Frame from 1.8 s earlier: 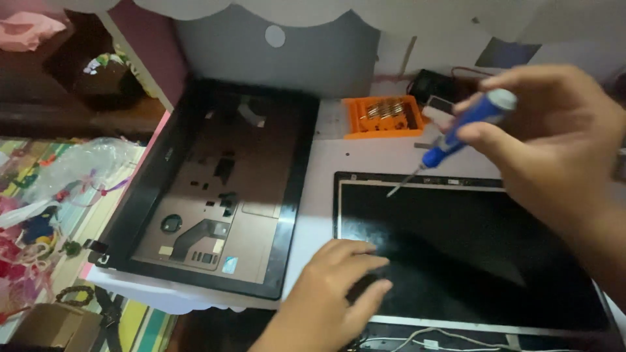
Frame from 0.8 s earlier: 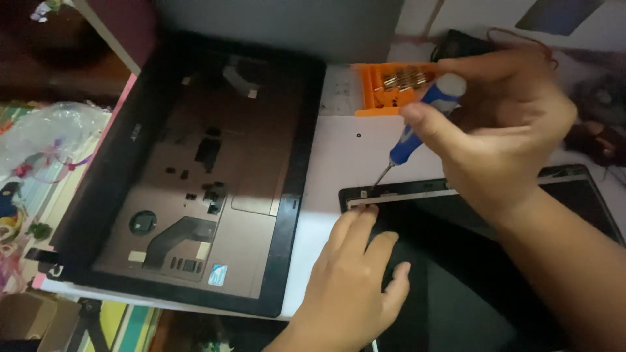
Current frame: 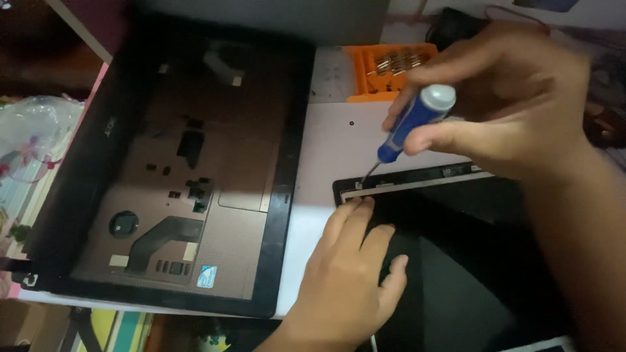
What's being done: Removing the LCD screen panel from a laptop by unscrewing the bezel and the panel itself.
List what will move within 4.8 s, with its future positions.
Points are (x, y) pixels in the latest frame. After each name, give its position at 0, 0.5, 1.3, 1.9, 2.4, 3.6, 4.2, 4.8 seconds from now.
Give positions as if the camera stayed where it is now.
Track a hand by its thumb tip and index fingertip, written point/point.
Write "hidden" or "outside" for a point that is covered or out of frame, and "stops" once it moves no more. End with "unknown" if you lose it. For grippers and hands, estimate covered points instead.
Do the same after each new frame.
blue-handled screwdriver: (406, 132) (409, 123) (412, 126) (405, 126) (411, 120) (397, 133) (397, 123) (403, 128)
left hand: (405, 261)/(395, 225) (387, 161)/(355, 91) (406, 156)/(388, 144) (408, 155)/(391, 118) (410, 152)/(387, 139) (394, 160)/(396, 120) (383, 148)/(379, 126) (392, 156)/(375, 112)
right hand: (414, 156)/(420, 86) (428, 126)/(395, 104) (421, 143)/(418, 78) (431, 123)/(412, 77) (417, 144)/(407, 89) (432, 128)/(397, 103) (412, 128)/(385, 95) (417, 135)/(399, 94)

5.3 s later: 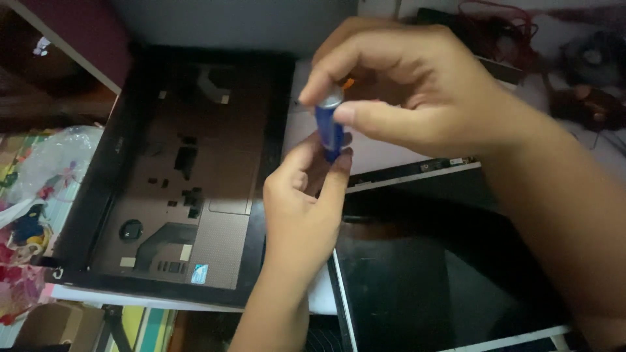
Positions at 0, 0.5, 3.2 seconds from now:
blue-handled screwdriver: (331, 127) (352, 100) outside
left hand: (346, 156)/(339, 123) (290, 155)/(312, 127) outside/(375, 330)
right hand: (336, 119)/(310, 102) (369, 74)/(357, 28) outside

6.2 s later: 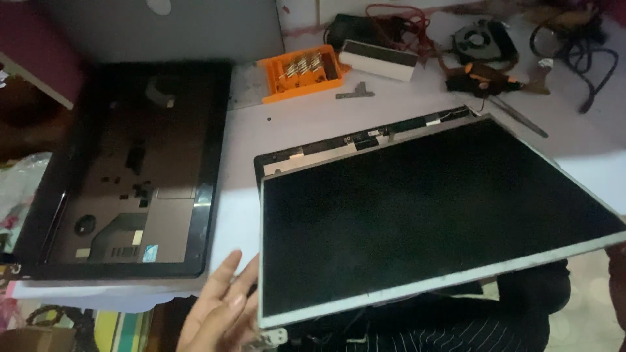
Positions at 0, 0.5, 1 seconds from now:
LCD screen panel: (423, 215) (401, 186) (374, 120)
left hand: (244, 287)/(240, 246) (170, 267)/(234, 211) (104, 227)/(161, 179)

